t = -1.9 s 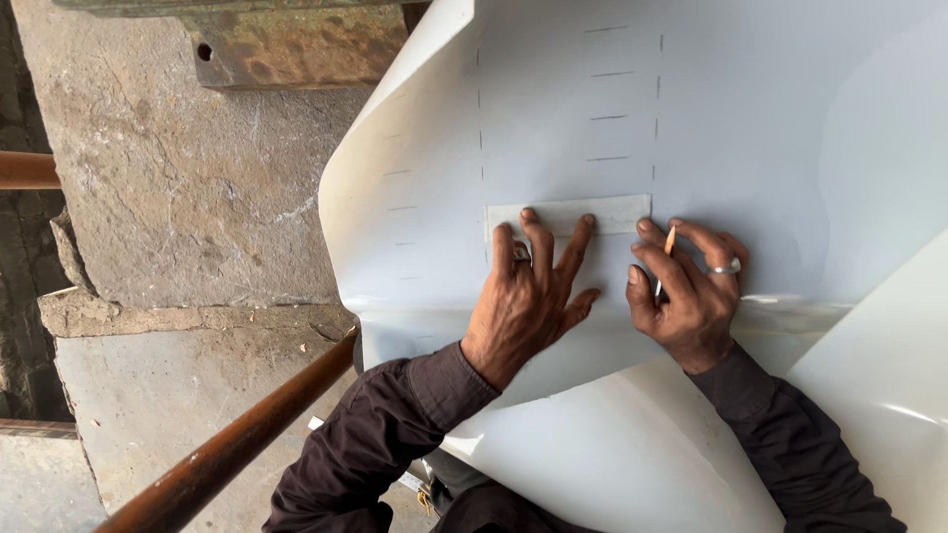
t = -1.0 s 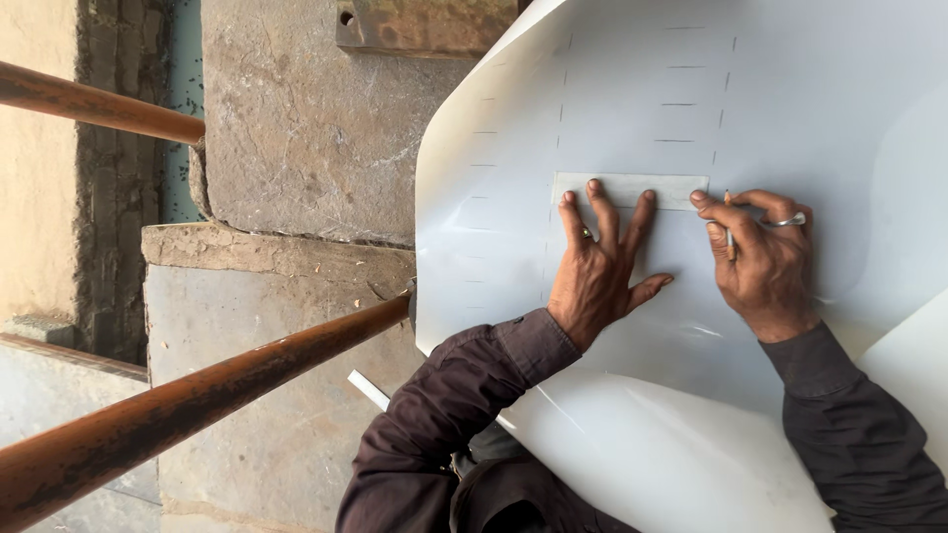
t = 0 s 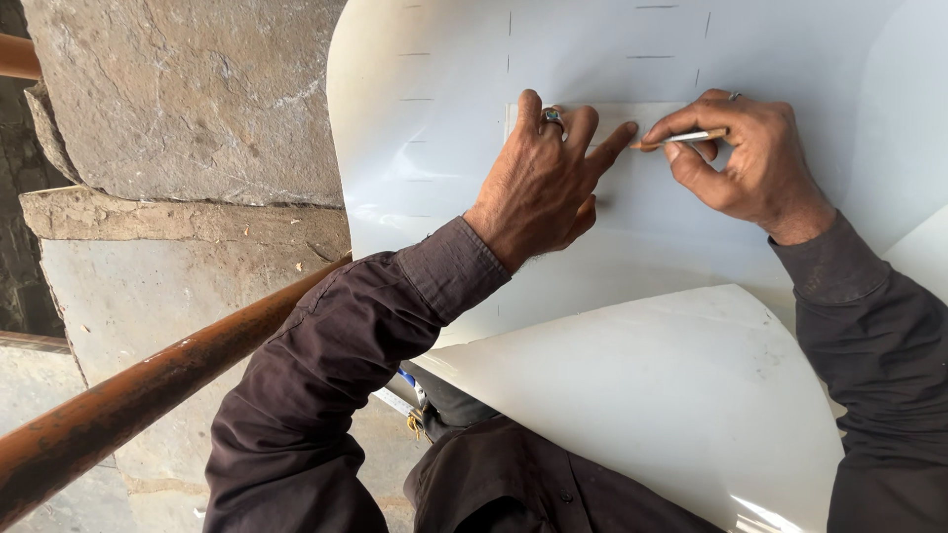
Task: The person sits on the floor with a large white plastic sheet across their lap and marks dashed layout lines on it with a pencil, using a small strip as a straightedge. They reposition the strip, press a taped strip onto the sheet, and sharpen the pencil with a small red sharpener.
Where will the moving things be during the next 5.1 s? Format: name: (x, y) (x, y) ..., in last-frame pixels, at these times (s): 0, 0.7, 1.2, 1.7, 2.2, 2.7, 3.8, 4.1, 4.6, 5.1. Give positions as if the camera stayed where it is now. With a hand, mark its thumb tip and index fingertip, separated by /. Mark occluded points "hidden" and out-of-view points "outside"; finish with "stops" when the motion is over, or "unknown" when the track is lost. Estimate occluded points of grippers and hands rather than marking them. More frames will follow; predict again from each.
short pencil: (681, 139) (673, 141) (695, 141) (683, 143) (758, 124) (723, 132) (746, 133) (739, 144) (746, 138) (702, 177)
small translucent straightedge strip: (600, 123) (597, 123) (599, 125) (600, 124) (594, 126) (591, 128) (594, 129) (592, 130) (593, 129) (588, 179)
left hand: (583, 192)/(627, 123) (579, 193)/(625, 122) (581, 199)/(625, 124) (580, 199)/(624, 124) (580, 197)/(621, 123) (601, 208)/(625, 127) (633, 201)/(663, 117) (635, 202)/(666, 117) (633, 200)/(664, 119) (591, 263)/(602, 189)
right hand: (668, 147)/(654, 141) (657, 147)/(654, 142) (682, 149)/(674, 146) (673, 152)/(665, 148) (735, 123)/(738, 126) (703, 137)/(689, 134) (738, 124)/(730, 134) (739, 132)/(729, 142) (753, 113)/(740, 121) (679, 191)/(667, 179)

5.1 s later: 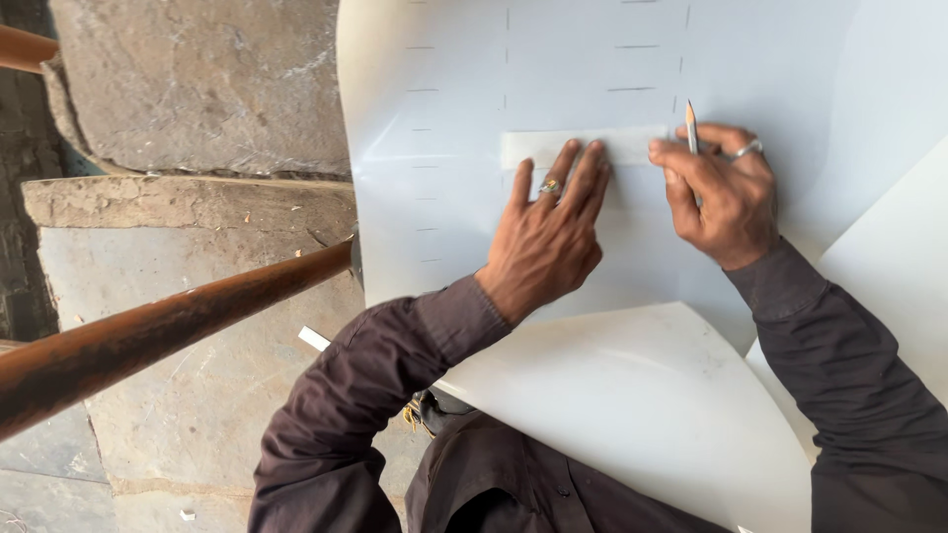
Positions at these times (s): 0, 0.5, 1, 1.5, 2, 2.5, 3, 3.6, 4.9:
short pencil: (692, 141) (698, 156) (703, 165) (713, 164) (706, 171) (704, 173) (701, 171) (707, 152) (699, 142)
small translucent straightedge strip: (584, 148) (593, 158) (591, 162) (601, 164) (592, 164) (590, 165) (589, 164) (593, 150) (583, 147)
left hand: (587, 233)/(596, 158) (552, 242)/(548, 175) (553, 242)/(540, 176) (561, 245)/(545, 177) (557, 243)/(541, 176) (553, 243)/(537, 176) (550, 241)/(535, 175) (558, 226)/(533, 157) (572, 199)/(588, 143)
right hand: (670, 156)/(658, 143) (659, 175)/(664, 172) (659, 185)/(666, 180) (665, 178)/(670, 174) (660, 183)/(669, 180) (658, 184)/(667, 181) (662, 180)/(668, 181) (672, 164)/(669, 166) (663, 161)/(667, 157)

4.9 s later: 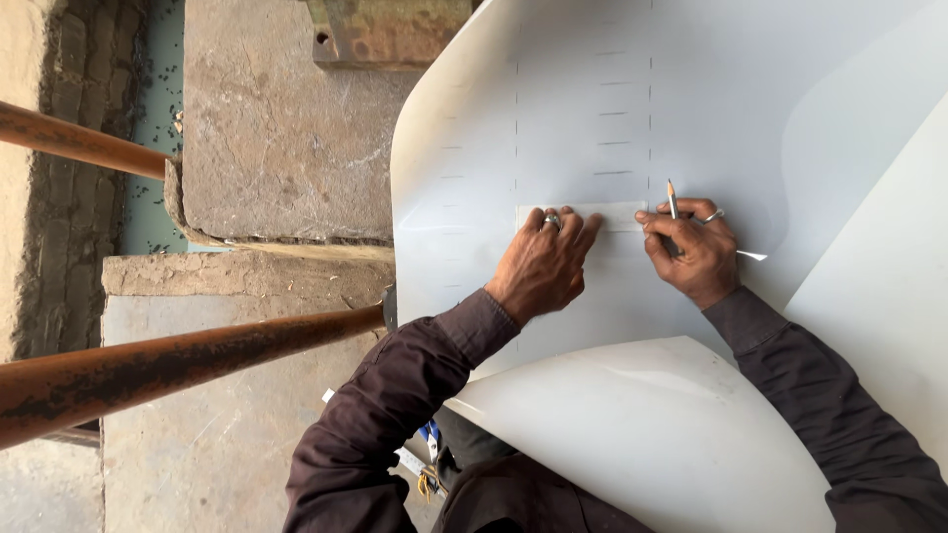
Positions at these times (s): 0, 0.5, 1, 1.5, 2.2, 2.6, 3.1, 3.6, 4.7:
short pencil: (674, 212) (676, 211) (686, 198) (694, 227) (687, 227) (689, 227) (681, 229) (679, 223) (646, 247)
left hand: (574, 260)/(585, 214) (564, 253)/(595, 215) (587, 261)/(628, 215) (591, 266)/(637, 214) (590, 267)/(638, 216) (590, 267)/(638, 215) (594, 266)/(634, 212) (572, 251)/(606, 226) (580, 253)/(609, 228)
right hand: (648, 228)/(650, 224) (648, 228)/(652, 228) (673, 211)/(666, 193) (681, 226)/(677, 224) (677, 224)/(674, 226) (678, 224)/(678, 230) (666, 237)/(660, 235) (662, 230)/(655, 225) (630, 245)/(633, 249)

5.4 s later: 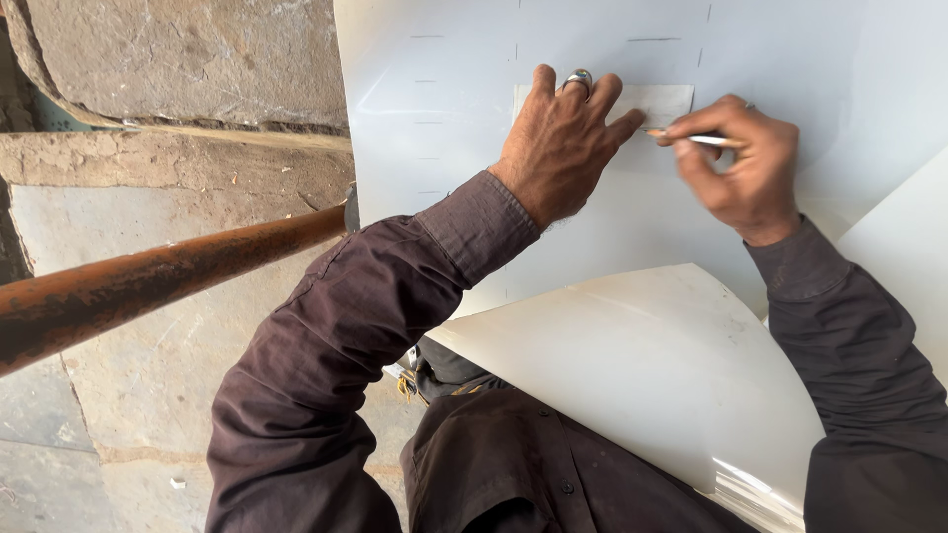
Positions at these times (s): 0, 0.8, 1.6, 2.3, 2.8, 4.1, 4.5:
short pencil: (696, 139) (676, 160) (689, 150) (671, 143) (698, 138) (747, 87) outside
small translucent straightedge strip: (604, 107) (606, 105) (606, 106) (605, 107) (605, 107) (580, 218) (580, 218)
large white plastic sheet: (667, 163) (667, 163) (667, 163) (667, 163) (667, 163) (666, 162) (679, 141)
left hand: (591, 143)/(633, 109) (584, 145)/(635, 107) (583, 146)/(635, 109) (582, 147)/(635, 111) (586, 146)/(637, 109) (549, 213)/(577, 166) (503, 73)/(500, 1)
right hand: (684, 132)/(684, 132) (665, 168)/(659, 156) (679, 149)/(677, 141) (653, 141)/(655, 136) (684, 137)/(688, 138) (692, 130)/(710, 97) (723, 58)/(741, 13)

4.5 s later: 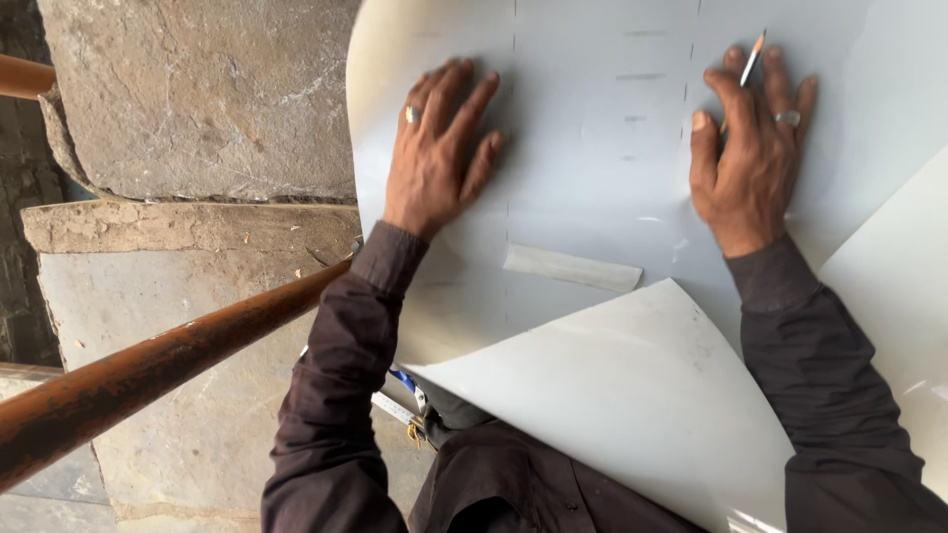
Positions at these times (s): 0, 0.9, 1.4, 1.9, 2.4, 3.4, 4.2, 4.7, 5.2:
short pencil: (751, 64) (754, 21) (684, 148) (689, 160) stops
small translucent straightedge strip: (573, 268) (603, 188) (601, 147) stops
left hand: (494, 139)/(487, 78) (569, 278)/(604, 207) (580, 239)/(599, 172) (569, 249)/(579, 185) stops
right hand: (699, 116)/(712, 77) (706, 77)/(715, 45) (658, 171)/(659, 166) (663, 175)/(663, 167) stops

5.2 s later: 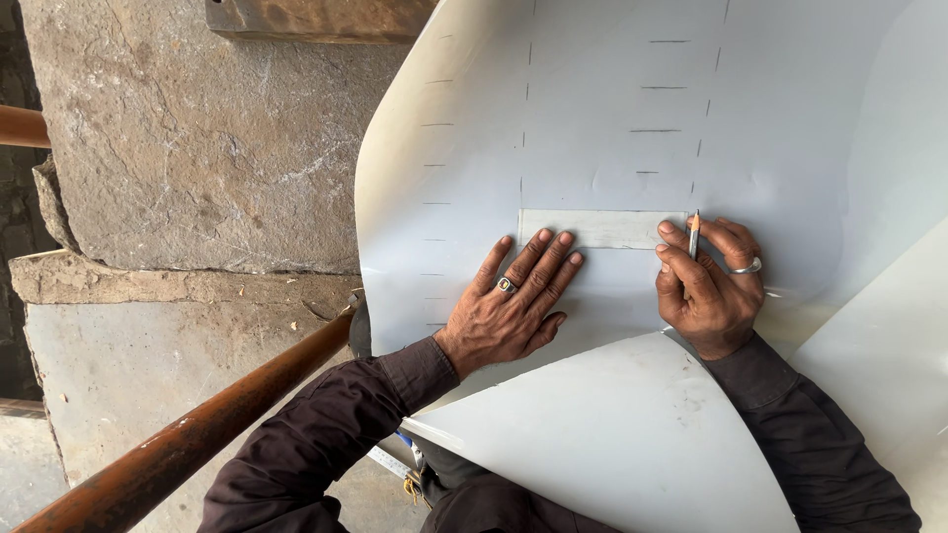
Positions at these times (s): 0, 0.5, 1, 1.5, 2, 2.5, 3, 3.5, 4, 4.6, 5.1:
short pencil: (693, 240) (696, 236) (699, 233) (697, 235) (690, 237) (691, 240) (736, 232) (727, 230) (724, 232) (725, 235) (713, 231)
right hand: (665, 250)/(664, 245) (668, 248)/(666, 244) (671, 247)/(669, 242) (669, 245)/(667, 242) (666, 249)/(663, 243) (666, 248)/(665, 241) (732, 223)/(715, 218) (705, 228)/(700, 225) (706, 229)/(701, 228) (712, 230)/(705, 228) (697, 232)/(682, 226)

